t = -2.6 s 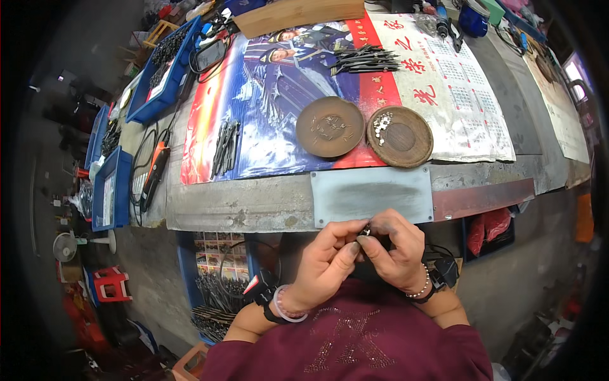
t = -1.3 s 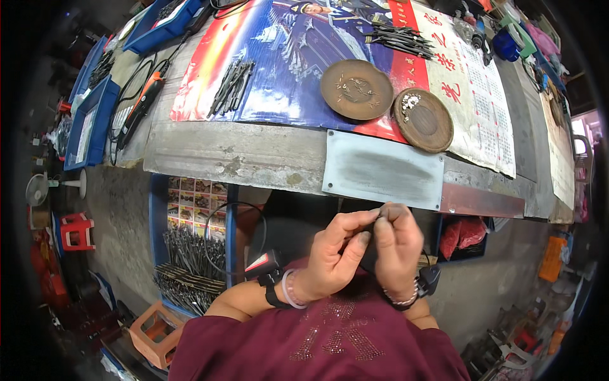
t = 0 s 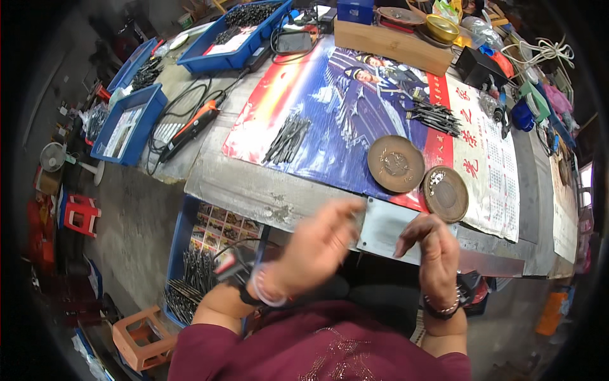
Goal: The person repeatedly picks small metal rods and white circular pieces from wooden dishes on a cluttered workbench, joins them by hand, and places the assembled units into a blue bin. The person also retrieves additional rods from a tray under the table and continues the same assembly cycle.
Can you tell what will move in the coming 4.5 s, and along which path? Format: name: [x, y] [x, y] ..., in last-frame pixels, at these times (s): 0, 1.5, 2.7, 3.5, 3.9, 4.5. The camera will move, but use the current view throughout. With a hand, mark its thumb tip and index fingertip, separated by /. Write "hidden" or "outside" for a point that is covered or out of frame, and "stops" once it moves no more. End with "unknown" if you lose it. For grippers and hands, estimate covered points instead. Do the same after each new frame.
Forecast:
thin black rod: hidden [400, 100] [376, 259] [370, 255] [376, 258] [371, 262]
left hand: [346, 230]/[353, 207] [392, 100]/[388, 96] [366, 267]/[377, 253] [360, 264]/[369, 250] [366, 267]/[377, 253] [361, 271]/[370, 259]
right hand: [429, 233]/[406, 238] [442, 254]/[448, 242] [416, 172]/[420, 167] [422, 155]/[424, 150] [409, 171]/[413, 161] [407, 165]/[407, 159]

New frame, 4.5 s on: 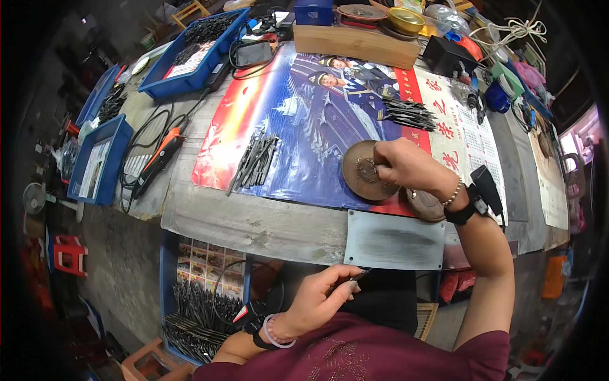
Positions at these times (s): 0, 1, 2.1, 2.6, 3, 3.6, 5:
thin black rod: [361, 275] [356, 270] [381, 280] [382, 281] [385, 284] hidden [381, 270]
left hand: [352, 286]/[359, 272] [350, 281]/[355, 266] [368, 286]/[380, 279] [369, 286]/[381, 281] [370, 292]/[381, 281] [374, 297]/[378, 290] [371, 279]/[381, 267]
right hand: [384, 169]/[384, 162] [378, 160]/[378, 161] [383, 272]/[383, 275] [387, 277]/[390, 271] [390, 280]/[391, 278] [387, 293]/[388, 285] [407, 278]/[412, 269]

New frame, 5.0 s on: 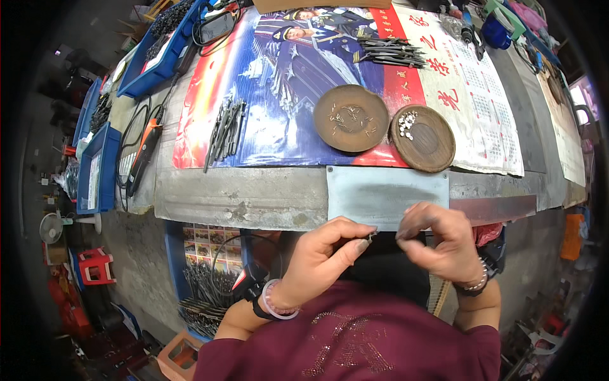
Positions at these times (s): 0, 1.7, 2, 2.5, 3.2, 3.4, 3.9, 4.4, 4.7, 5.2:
thin black rod: [371, 234] [402, 260] [398, 258] [387, 260] [370, 210] [401, 199] [369, 195] [388, 194] [388, 223] [376, 248]
left hand: [360, 246]/[370, 231] [384, 275]/[400, 258] [383, 274]/[396, 257] [378, 280]/[383, 266] [360, 218]/[377, 203] [380, 207]/[396, 196] [343, 199]/[367, 191] [364, 205]/[388, 190] [375, 237]/[385, 211] [371, 264]/[379, 237]
right hand: [403, 244]/[407, 232] [381, 261]/[388, 263] [442, 212]/[434, 205] [381, 252]/[425, 199] [447, 200]/[453, 190] [443, 203]/[451, 203] [445, 209]/[453, 205] [436, 217]/[443, 215] [390, 241]/[396, 231] [371, 242]/[383, 245]

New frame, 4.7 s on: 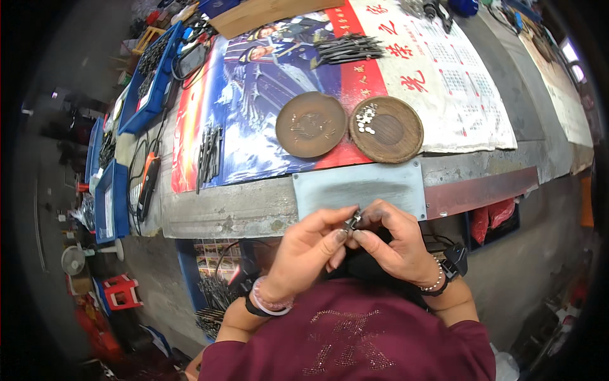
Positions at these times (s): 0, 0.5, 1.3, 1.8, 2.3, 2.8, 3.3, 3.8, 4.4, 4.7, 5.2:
thin black rod: [354, 221] [343, 246] [342, 238] [348, 253] [345, 253] [329, 241] [333, 245] [315, 261] [195, 148] [202, 176] [202, 169]
left hand: [342, 235]/[352, 209] [342, 261]/[344, 235] [334, 260]/[335, 230] [339, 267]/[341, 238] [336, 272]/[337, 245] [322, 261]/[322, 233] [324, 264]/[325, 237] [315, 269]/[314, 237] [192, 155]/[193, 153] [199, 183]/[195, 177] [202, 181]/[199, 180]
right hand: [357, 238]/[364, 227] [338, 241]/[351, 242] [339, 251]/[346, 241] [345, 250]/[351, 243] [336, 256]/[342, 256] [329, 254]/[329, 248] [330, 256]/[332, 254] [310, 252]/[320, 245] [348, 212]/[351, 207] [369, 207]/[372, 207] [358, 215]/[364, 212]

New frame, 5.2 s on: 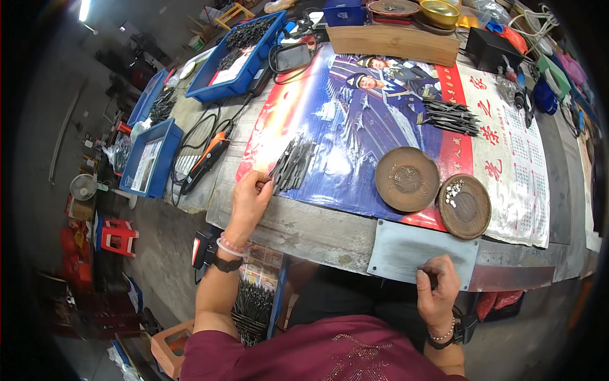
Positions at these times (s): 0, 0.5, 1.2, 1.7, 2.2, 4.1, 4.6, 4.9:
thin black rod: hidden hidden [448, 104] [414, 93] [381, 292] [389, 285] stops
left hand: [270, 183]/[267, 181] [407, 144]/[412, 136] [443, 103]/[438, 99] [410, 101]/[407, 93] [374, 301]/[383, 289] [377, 288]/[381, 280] [376, 295]/[386, 286] [376, 294]/[384, 285]
right hand: [418, 271]/[424, 270] [406, 277]/[415, 274] [394, 282]/[404, 279] [400, 278]/[407, 274] [431, 211]/[437, 203] [398, 245]/[398, 247] [392, 282]/[392, 283] [389, 282]/[391, 284]

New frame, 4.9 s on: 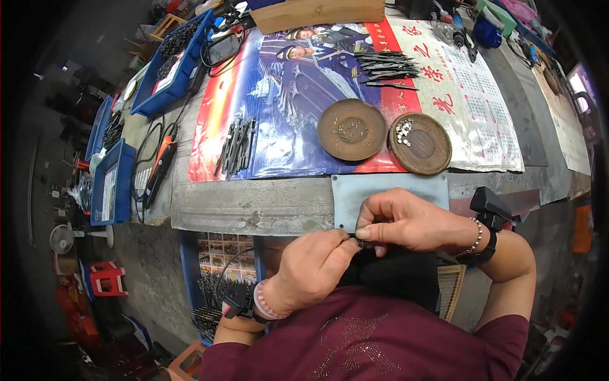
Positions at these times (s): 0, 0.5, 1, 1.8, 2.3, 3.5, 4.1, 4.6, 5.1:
thin black rod: [358, 240] [361, 254] [362, 256] [368, 255] [371, 252] [379, 234] [382, 234] [387, 229] [395, 234]
left hand: [350, 252]/[354, 240] [352, 263]/[356, 253] [350, 263]/[353, 253] [353, 257]/[363, 243] [360, 256]/[367, 247] [370, 246]/[371, 229] [379, 247]/[380, 232] [381, 240]/[384, 228] [386, 253]/[395, 232]
right hand: [358, 236]/[362, 238] [364, 250]/[370, 246] [362, 247]/[364, 250] [371, 270]/[378, 258] [415, 148]/[422, 144] [397, 237]/[401, 227] [400, 235]/[401, 228] [396, 239]/[409, 232] [389, 239]/[402, 234]

